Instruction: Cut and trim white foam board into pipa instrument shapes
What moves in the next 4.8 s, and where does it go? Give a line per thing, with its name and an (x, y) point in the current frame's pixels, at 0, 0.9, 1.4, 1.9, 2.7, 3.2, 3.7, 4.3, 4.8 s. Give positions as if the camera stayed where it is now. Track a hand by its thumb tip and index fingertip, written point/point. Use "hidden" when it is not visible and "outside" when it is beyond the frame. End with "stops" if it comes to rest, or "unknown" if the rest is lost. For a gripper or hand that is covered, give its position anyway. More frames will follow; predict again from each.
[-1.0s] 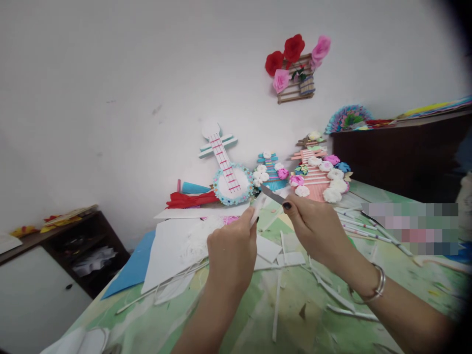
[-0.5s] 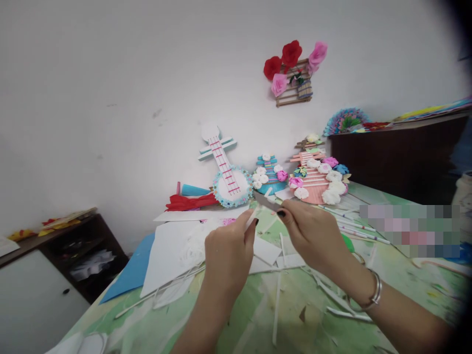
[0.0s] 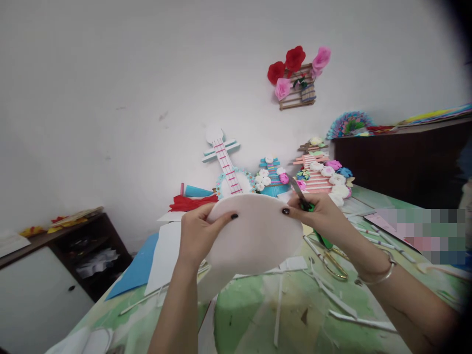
white pipa-shaped foam board: (251, 236) (251, 186) (254, 202) (254, 206) (242, 282) outside hidden hidden hidden
green utility knife: (310, 210) (291, 237) (295, 235) (300, 233) (291, 265) hidden hidden hidden hidden
left hand: (231, 212)/(225, 210) (244, 214)/(237, 211) (237, 223)/(234, 219) (238, 221)/(234, 218) (211, 201)/(202, 228) (246, 282)/(239, 326) outside outside outside
right hand: (283, 208)/(289, 213) (283, 211)/(281, 208) unknown

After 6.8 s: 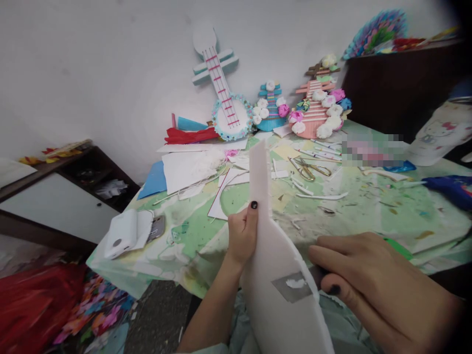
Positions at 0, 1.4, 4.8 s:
green utility knife: (324, 274) hidden (321, 253)

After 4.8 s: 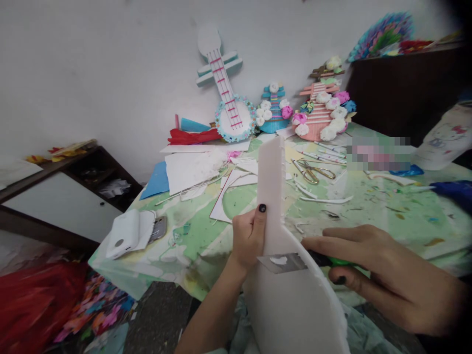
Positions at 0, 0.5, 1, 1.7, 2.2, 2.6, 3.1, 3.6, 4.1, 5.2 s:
white pipa-shaped foam board: (288, 285) (285, 285) (288, 286) (287, 284) (292, 284) (292, 282) (293, 281) (293, 277) (294, 275) (296, 274)
green utility knife: (328, 261) (335, 259) (334, 259) (332, 259) (323, 252) (321, 248) (320, 246) (326, 239) (334, 242) (333, 239)
left hand: (263, 207)/(257, 233) (262, 207)/(254, 233) (261, 206)/(258, 232) (263, 208)/(255, 233) (268, 207)/(261, 234) (269, 206)/(262, 232) (271, 207)/(264, 233) (279, 238)/(267, 220) (284, 240)/(270, 218) (287, 239)/(267, 220)
right hand: (333, 267)/(307, 259) (342, 267)/(309, 249) unknown

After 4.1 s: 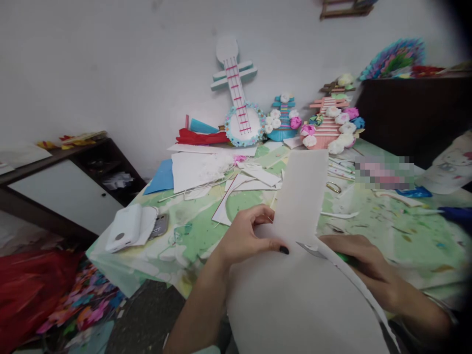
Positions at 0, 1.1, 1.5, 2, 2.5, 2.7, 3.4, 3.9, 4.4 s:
white pipa-shaped foam board: (300, 289) (302, 288) (285, 276) (240, 169) (274, 217) (282, 216) (294, 218) stops
green utility knife: (343, 259) (342, 255) (339, 253) (366, 207) (301, 249) (310, 256) (319, 264) (328, 264) (326, 265)
left hand: (291, 251)/(277, 227) (293, 251)/(274, 229) (274, 235)/(270, 216) (229, 174)/(211, 168) (272, 235)/(275, 231) (277, 242)/(280, 222) (284, 256)/(287, 231) (281, 254)/(285, 232) (280, 254)/(287, 232)
right hand: (336, 270)/(310, 245) (332, 264)/(306, 247) (336, 261)/(317, 242) (366, 218)/(351, 204) (289, 249)/(288, 253) (301, 260)/(296, 251) (313, 268)/(309, 264) (321, 267)/(315, 260) (319, 267)/(313, 261)

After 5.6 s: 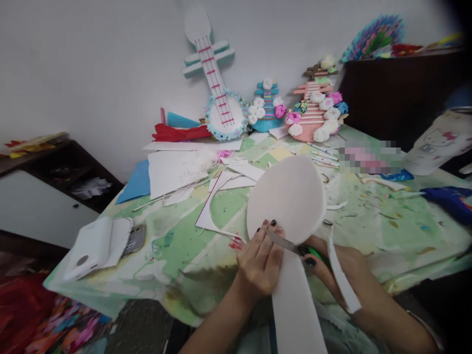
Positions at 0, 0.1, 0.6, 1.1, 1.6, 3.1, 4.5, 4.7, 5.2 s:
white pipa-shaped foam board: (288, 211) (279, 205) (228, 146) (235, 149) (228, 145) (235, 149) (251, 148) (252, 153) (248, 171)
green utility knife: (311, 253) (309, 248) (288, 183) (287, 173) (294, 164) hidden (292, 171) (297, 169) (304, 179)
left hand: (276, 250)/(280, 231) (271, 241)/(276, 222) (235, 172)/(244, 159) (213, 162)/(192, 151) (214, 161)/(207, 153) (208, 159)/(212, 155) (249, 180)/(245, 172) (228, 165)/(219, 159) (217, 154)/(208, 153)
right hand: (305, 258)/(298, 262) (304, 251)/(296, 256) (271, 169)/(269, 174) (270, 173)/(269, 172) (283, 162)/(282, 164) unknown

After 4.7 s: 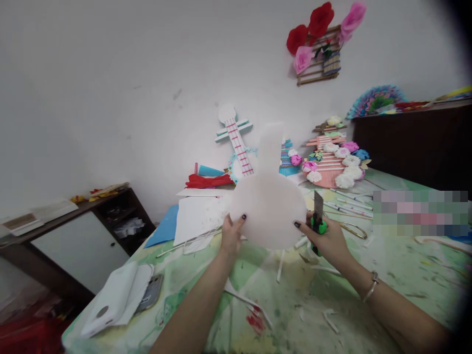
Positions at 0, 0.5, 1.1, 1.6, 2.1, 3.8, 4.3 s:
white pipa-shaped foam board: (268, 205) (264, 225) outside outside outside outside outside
green utility knife: (318, 224) (326, 238) outside hidden hidden hidden hidden
left hand: (247, 216)/(238, 209) (236, 208)/(228, 206) (259, 251)/(248, 284) (261, 288)/(255, 327) (258, 292)/(255, 333) (252, 296)/(260, 337) (258, 303)/(255, 344)
right hand: (297, 223)/(306, 229) (301, 238)/(302, 237) unknown

